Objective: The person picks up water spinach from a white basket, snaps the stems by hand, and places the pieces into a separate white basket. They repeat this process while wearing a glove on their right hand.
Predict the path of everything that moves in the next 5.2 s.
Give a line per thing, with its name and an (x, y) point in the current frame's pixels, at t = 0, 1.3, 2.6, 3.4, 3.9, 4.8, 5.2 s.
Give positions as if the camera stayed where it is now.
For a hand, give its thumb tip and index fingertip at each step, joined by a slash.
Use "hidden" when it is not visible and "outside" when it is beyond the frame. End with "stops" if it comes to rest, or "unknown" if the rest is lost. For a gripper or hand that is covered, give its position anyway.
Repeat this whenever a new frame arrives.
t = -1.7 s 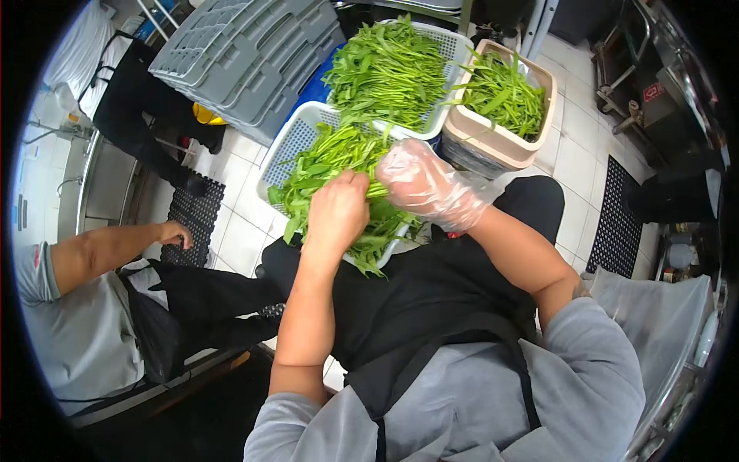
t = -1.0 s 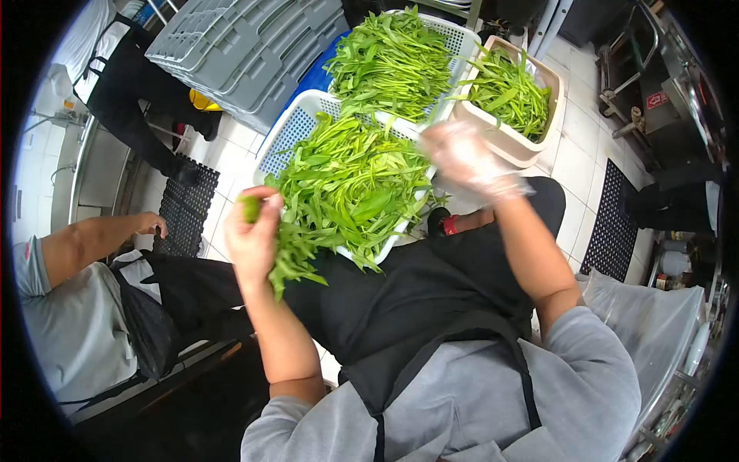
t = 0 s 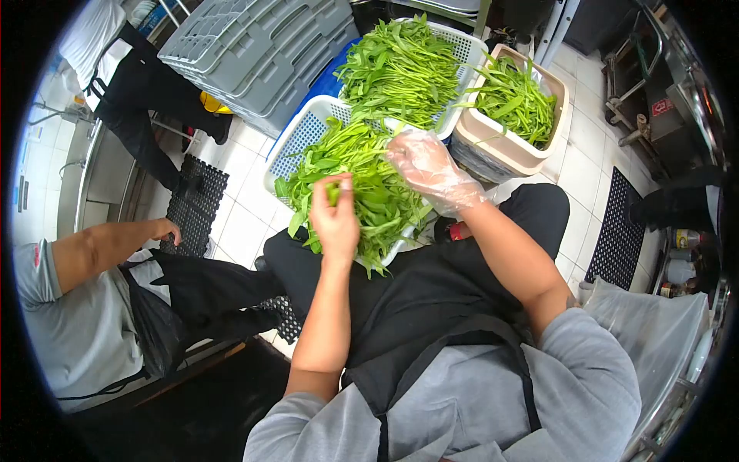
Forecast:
thick bunch of water spinach: (335, 206) (312, 190) (322, 189) (319, 221) (287, 232) (321, 189) (279, 240)
left hand: (345, 179)/(344, 176) (326, 184)/(332, 166) (358, 180)/(354, 171) (318, 192)/(320, 185) (261, 204)/(262, 193) (355, 181)/(351, 170) (258, 209)/(259, 204)
right hand: (394, 158)/(394, 152) (437, 136)/(441, 128) (386, 171)/(390, 169) (531, 86)/(533, 74) (366, 179)/(361, 172) (428, 147)/(427, 140) (529, 84)/(532, 70)

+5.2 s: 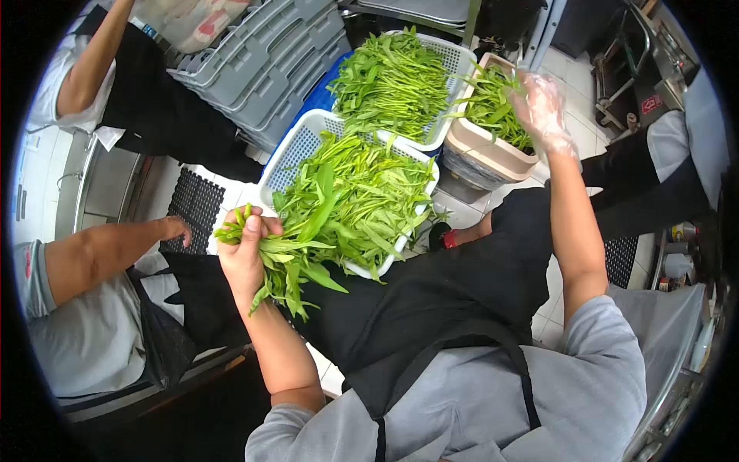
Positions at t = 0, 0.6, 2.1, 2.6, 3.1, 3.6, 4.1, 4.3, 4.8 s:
thick bunch of water spinach: (277, 247) (316, 218) (307, 258) (322, 210) (324, 208) (295, 253) (283, 265) (295, 264) (319, 208)
left hand: (257, 217)/(258, 213) (344, 209)/(341, 190) (338, 229)/(337, 210) (361, 200)/(354, 188) (358, 202)/(352, 194) (295, 228)/(292, 218) (288, 241)/(276, 239) (301, 241)/(291, 237) (352, 201)/(353, 170)
right hand: (515, 91)/(517, 77) (374, 195)/(371, 189) (378, 187)/(375, 179) (381, 177)/(376, 162) (383, 191)/(384, 186) (510, 82)/(511, 77) (381, 180)/(377, 177) (389, 172)/(384, 167) (376, 182)/(368, 170)

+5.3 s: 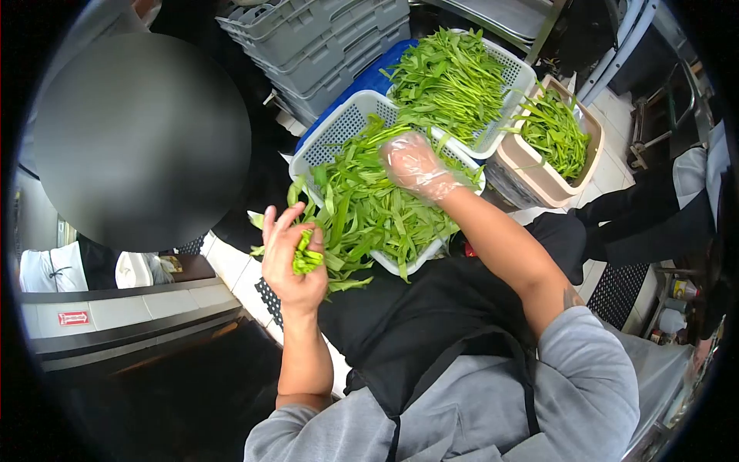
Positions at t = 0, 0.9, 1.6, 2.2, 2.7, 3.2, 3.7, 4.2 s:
thick bunch of water spinach: (316, 245) (346, 184) (334, 186) (344, 185) (349, 202) (311, 229) (341, 206) (353, 179)
left hand: (318, 231)/(311, 224) (378, 167)/(373, 155) (364, 184)/(368, 163) (383, 182)/(391, 163) (387, 186)/(381, 176) (285, 201)/(284, 196) (344, 185)/(345, 171) (378, 170)/(375, 160)
right hand: (392, 161)/(394, 158) (428, 151)/(419, 139) (430, 157)/(414, 135) (418, 177)/(416, 170) (479, 166)/(480, 164) (566, 126)/(571, 114) (395, 160)/(400, 160) (435, 154)/(427, 130)

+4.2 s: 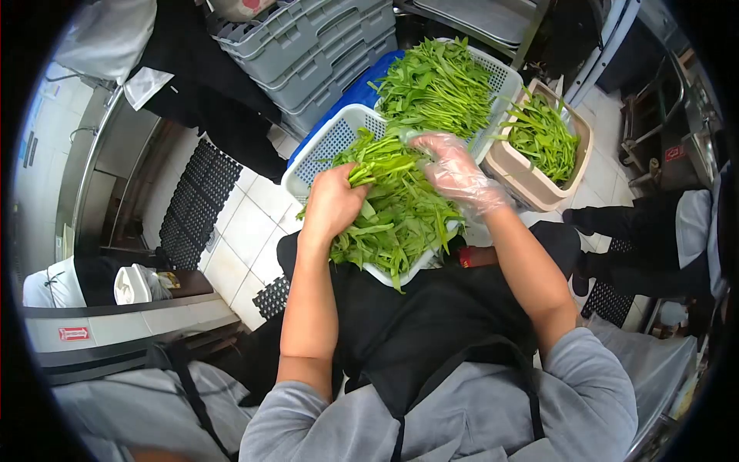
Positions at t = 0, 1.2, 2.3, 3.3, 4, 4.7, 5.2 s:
thick bunch of water spinach: (342, 194) (282, 260) (340, 225) (315, 238) (357, 169) (316, 205) (340, 62)
left hand: (366, 184)/(363, 175) (253, 236)/(252, 227) (351, 203)/(346, 182) (303, 211)/(301, 205) (385, 166)/(393, 144) (312, 159)/(309, 159) (392, 5)/(383, 3)
right hand: (422, 166)/(413, 143) (403, 200)/(404, 195) (410, 180)/(413, 173) (391, 161)/(398, 159) (434, 152)/(431, 144) (432, 187)/(434, 156) (471, 191)/(470, 172)

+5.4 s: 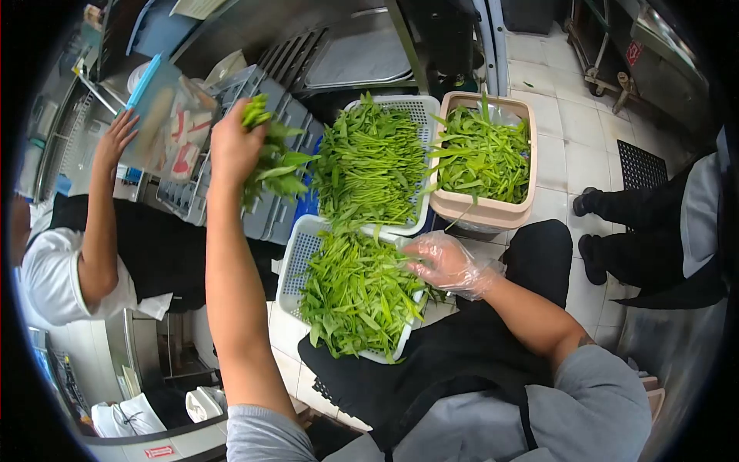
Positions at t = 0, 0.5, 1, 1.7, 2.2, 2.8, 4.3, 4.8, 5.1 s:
thick bunch of water spinach: (268, 152) (361, 168) (364, 159) stops
small bunch of water spinach: hidden hidden hidden hidden hidden (310, 300) (279, 304) (332, 314) (333, 321)
left hand: (261, 122)/(257, 106) (400, 166)/(377, 133) (353, 160)/(328, 130) (347, 324)/(328, 311) (356, 322)/(335, 313) (327, 305)/(322, 297) (266, 307)/(262, 295) (345, 311)/(347, 296) (344, 309)/(347, 304)
right hand: (412, 267)/(407, 253) (406, 261)/(402, 246) (402, 269)/(397, 255) (324, 258)/(320, 250) (310, 278)/(311, 268) (359, 282)/(352, 265) (379, 311)/(364, 285) (369, 300)/(359, 296) (367, 308)/(368, 305)

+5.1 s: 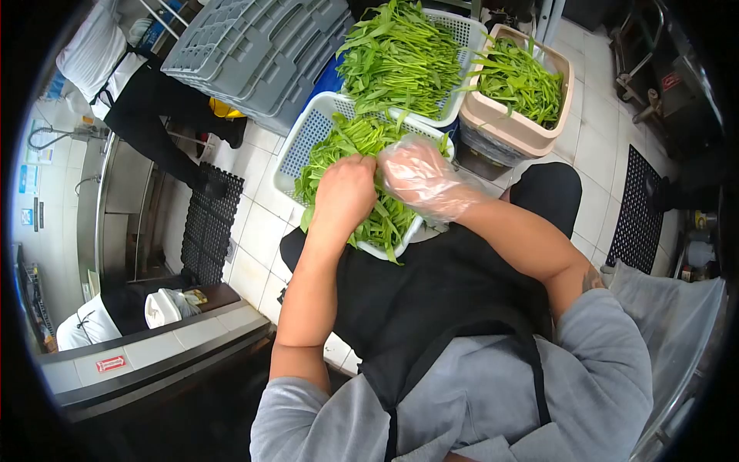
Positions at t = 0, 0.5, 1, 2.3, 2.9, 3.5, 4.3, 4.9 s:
small bunch of water spinach: (346, 185) (316, 177) (243, 180) (280, 174) (320, 161) (335, 181) (297, 232) (325, 186)
left hand: (364, 172)/(366, 169) (324, 164)/(321, 156) (241, 174)/(244, 152) (270, 156)/(263, 146) (352, 161)/(354, 140) (361, 177)/(357, 174) (291, 204)/(294, 208) (349, 188)/(350, 173)
right hand: (391, 175)/(394, 171) (396, 146)/(402, 138) (369, 173)/(370, 170) (381, 153)/(385, 152) (368, 136)/(363, 135) (389, 166)/(394, 163) (379, 173)/(381, 167) (388, 146)/(391, 142)

